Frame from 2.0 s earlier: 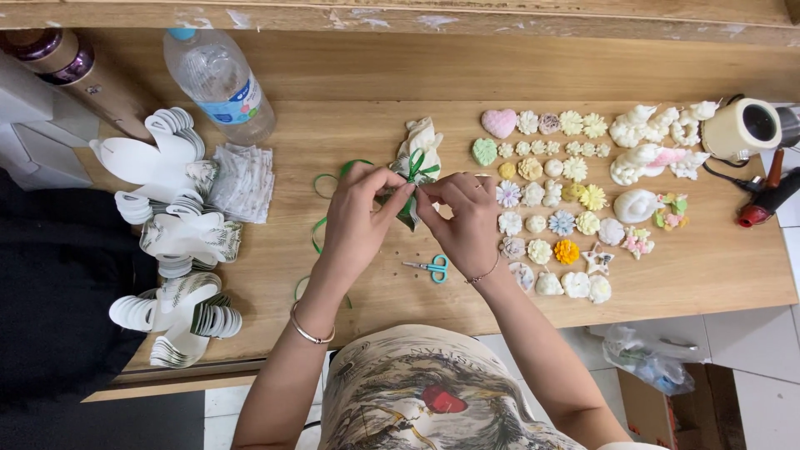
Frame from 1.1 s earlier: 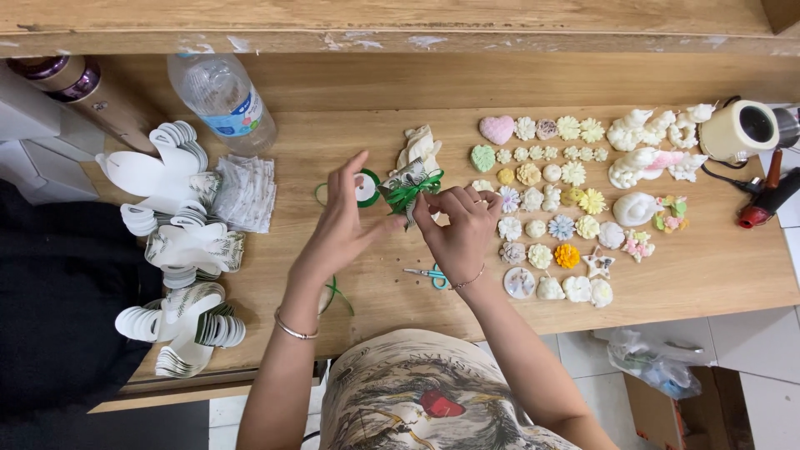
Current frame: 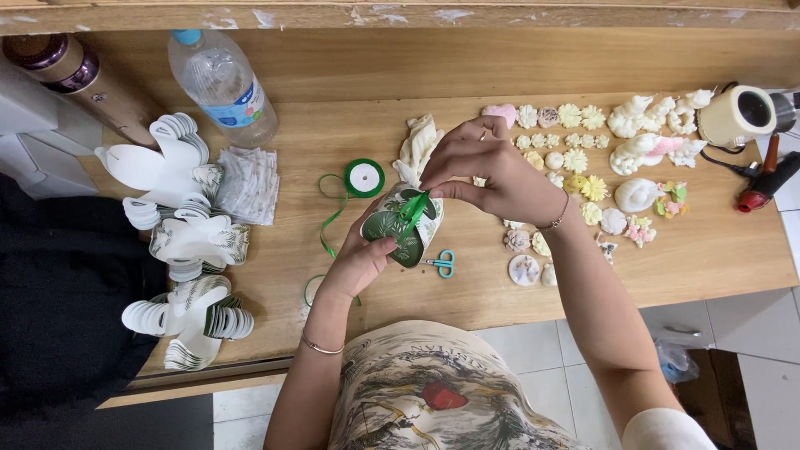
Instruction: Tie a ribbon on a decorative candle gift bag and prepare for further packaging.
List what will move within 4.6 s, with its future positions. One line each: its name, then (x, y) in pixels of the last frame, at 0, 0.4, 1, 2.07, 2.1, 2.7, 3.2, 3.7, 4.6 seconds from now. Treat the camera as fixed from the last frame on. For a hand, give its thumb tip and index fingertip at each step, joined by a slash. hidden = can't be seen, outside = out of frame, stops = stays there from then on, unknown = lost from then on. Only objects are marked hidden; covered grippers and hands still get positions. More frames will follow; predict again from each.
leaf-patterned gift box with green bow: (402, 226) (398, 214) (401, 214) (398, 223) (398, 223) (398, 227) (412, 235) (409, 231) (418, 208)
left hand: (394, 243)/(395, 193) (403, 241)/(380, 181) (401, 245)/(387, 180) (366, 200)/(410, 201) (366, 200)/(413, 202) (366, 183)/(409, 201) (390, 202)/(423, 217) (392, 197)/(424, 215) (366, 171)/(409, 196)
right hand: (431, 203)/(429, 191) (426, 192)/(426, 183) (425, 214)/(410, 191) (423, 213)/(409, 202) (424, 213)/(409, 202) (409, 220)/(414, 196) (424, 210)/(413, 185) (423, 205)/(409, 142) (431, 199)/(422, 137)

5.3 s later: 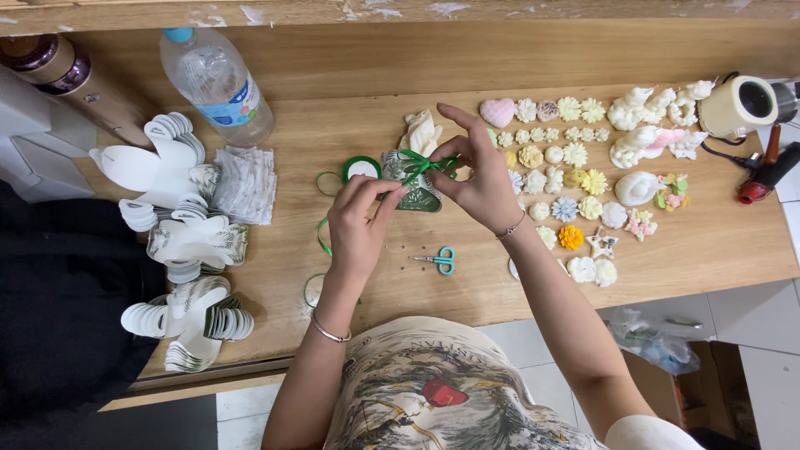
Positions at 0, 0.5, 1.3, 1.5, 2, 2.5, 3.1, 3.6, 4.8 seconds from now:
leaf-patterned gift box with green bow: (411, 183) (409, 187) (389, 220) (390, 221) (392, 218) (391, 217) (387, 219) (386, 221) (378, 217)
left hand: (402, 190)/(395, 186) (364, 150)/(376, 136) (361, 221)/(356, 207) (373, 206)/(369, 193) (385, 213)/(381, 202) (389, 222)/(369, 199) (382, 233)/(362, 211) (383, 237)/(359, 221) (390, 240)/(347, 215)
right hand: (431, 177)/(443, 109) (422, 181)/(428, 110) (400, 222)/(387, 187) (409, 226)/(404, 184) (410, 209)/(406, 206) (410, 207)/(404, 198) (406, 207)/(402, 202) (405, 206)/(403, 200) (399, 217)/(379, 194)

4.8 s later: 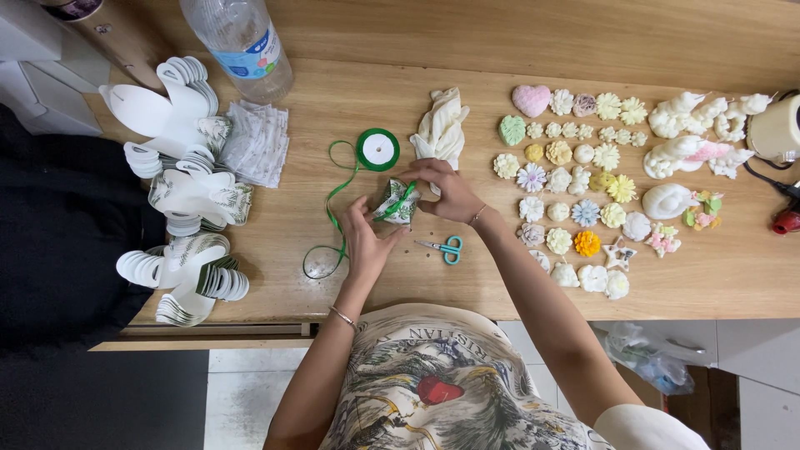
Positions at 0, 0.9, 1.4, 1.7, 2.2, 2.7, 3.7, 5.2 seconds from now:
leaf-patterned gift box with green bow: (398, 202) (420, 170) (391, 180) (395, 187) (394, 212) (391, 208) (387, 194) (401, 205)
left hand: (407, 228)/(366, 196) (411, 200)/(396, 169) (385, 207)/(361, 150) (392, 213)/(363, 155) (392, 226)/(376, 175) (390, 223)/(367, 169) (394, 228)/(345, 155) (402, 225)/(371, 175)
right hand: (419, 205)/(401, 179) (439, 156)/(433, 143) (444, 142)/(438, 102) (434, 161)/(432, 140) (439, 149)/(438, 116) (433, 156)/(421, 145) (434, 188)/(437, 138) (422, 187)/(422, 119)

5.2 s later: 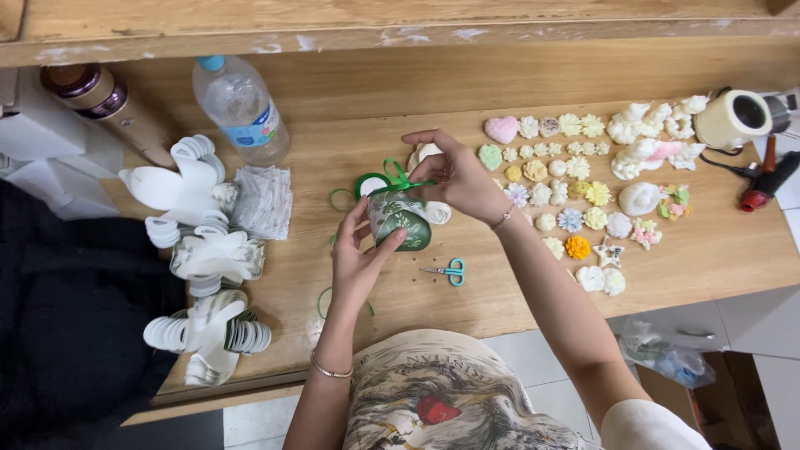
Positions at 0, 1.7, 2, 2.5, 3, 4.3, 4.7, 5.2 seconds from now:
leaf-patterned gift box with green bow: (399, 217) (368, 152) stops
small teal scissors: (449, 271) (449, 271) (449, 271) (449, 271) (449, 271) (469, 269) (473, 271) (484, 286)
small printed plastic bag: hidden hidden hidden hidden (231, 229) (408, 277) (389, 279) (389, 279)
left hand: (402, 234)/(368, 197) (352, 314)/(345, 299) (352, 302)/(335, 274) (362, 315)/(357, 319) (252, 273)/(241, 262) (411, 313)/(413, 300) (357, 261)/(346, 257) (368, 280)/(385, 285)
right hand: (414, 198)/(405, 143) (437, 238)/(437, 222) (427, 306)/(422, 294) (474, 390)/(450, 356) (633, 351)/(617, 342) (471, 284)/(485, 277) (472, 281)/(480, 272) (385, 231)/(373, 240)

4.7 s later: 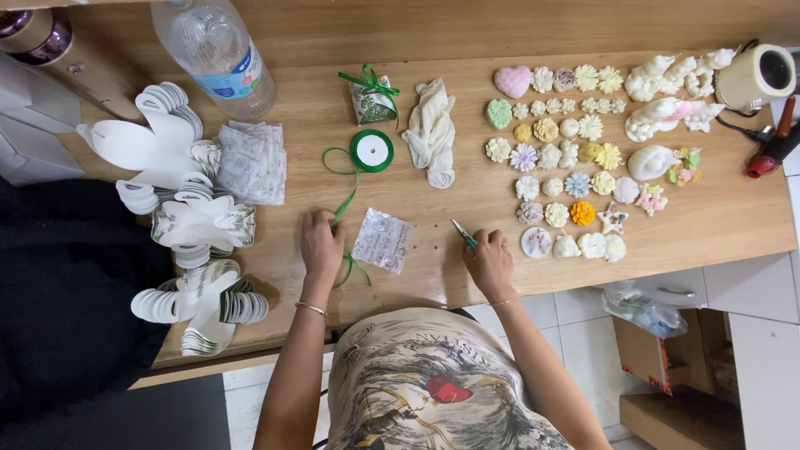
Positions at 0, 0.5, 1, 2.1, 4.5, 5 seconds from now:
spool of green ribbon: (371, 150) (370, 153) (367, 156) (369, 175) stops
small teal scissors: (468, 238) (468, 255) stops
small printed plastic bag: (382, 240) (382, 240) (382, 240) hidden hidden (258, 261)
left hand: (346, 222)/(334, 218) (360, 247)/(377, 252) (285, 278)/(303, 285) outside unknown
right hand: (466, 248)/(475, 238) (379, 193)/(365, 203) (457, 154)/(452, 161) (370, 369)/(334, 361) (341, 420)/(344, 416) (278, 281)/(278, 269)

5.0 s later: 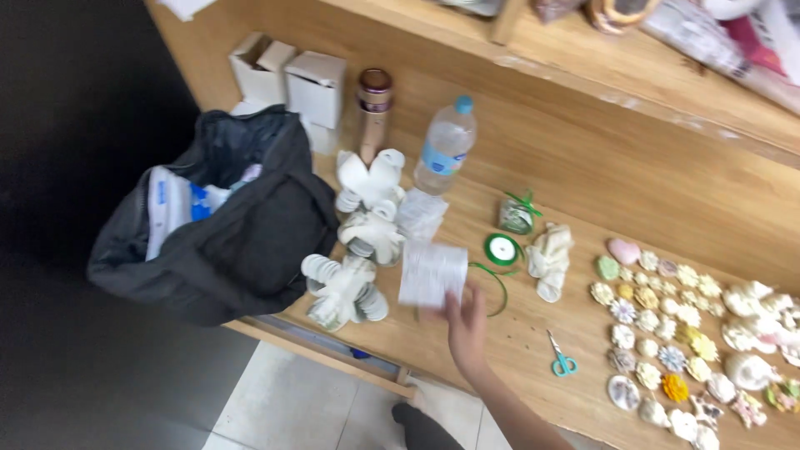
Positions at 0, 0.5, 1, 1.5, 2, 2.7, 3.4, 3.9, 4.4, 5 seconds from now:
spool of green ribbon: (501, 249) (501, 249) (501, 249) (630, 261) (673, 260) (676, 280) stops
small printed plastic bag: (432, 275) (502, 194) (512, 206) stops
cream latex glove: (552, 264) (552, 264) (552, 264) (552, 264) (552, 264) (552, 264) (725, 363) outside outside outside
right hand: (451, 303)/(454, 293) (509, 203)/(529, 189) (527, 218)/(564, 205) (589, 371)/(599, 337) (672, 411)/(663, 409) outside outside/(794, 444) outside outside/(726, 439) (765, 445)/(737, 427)

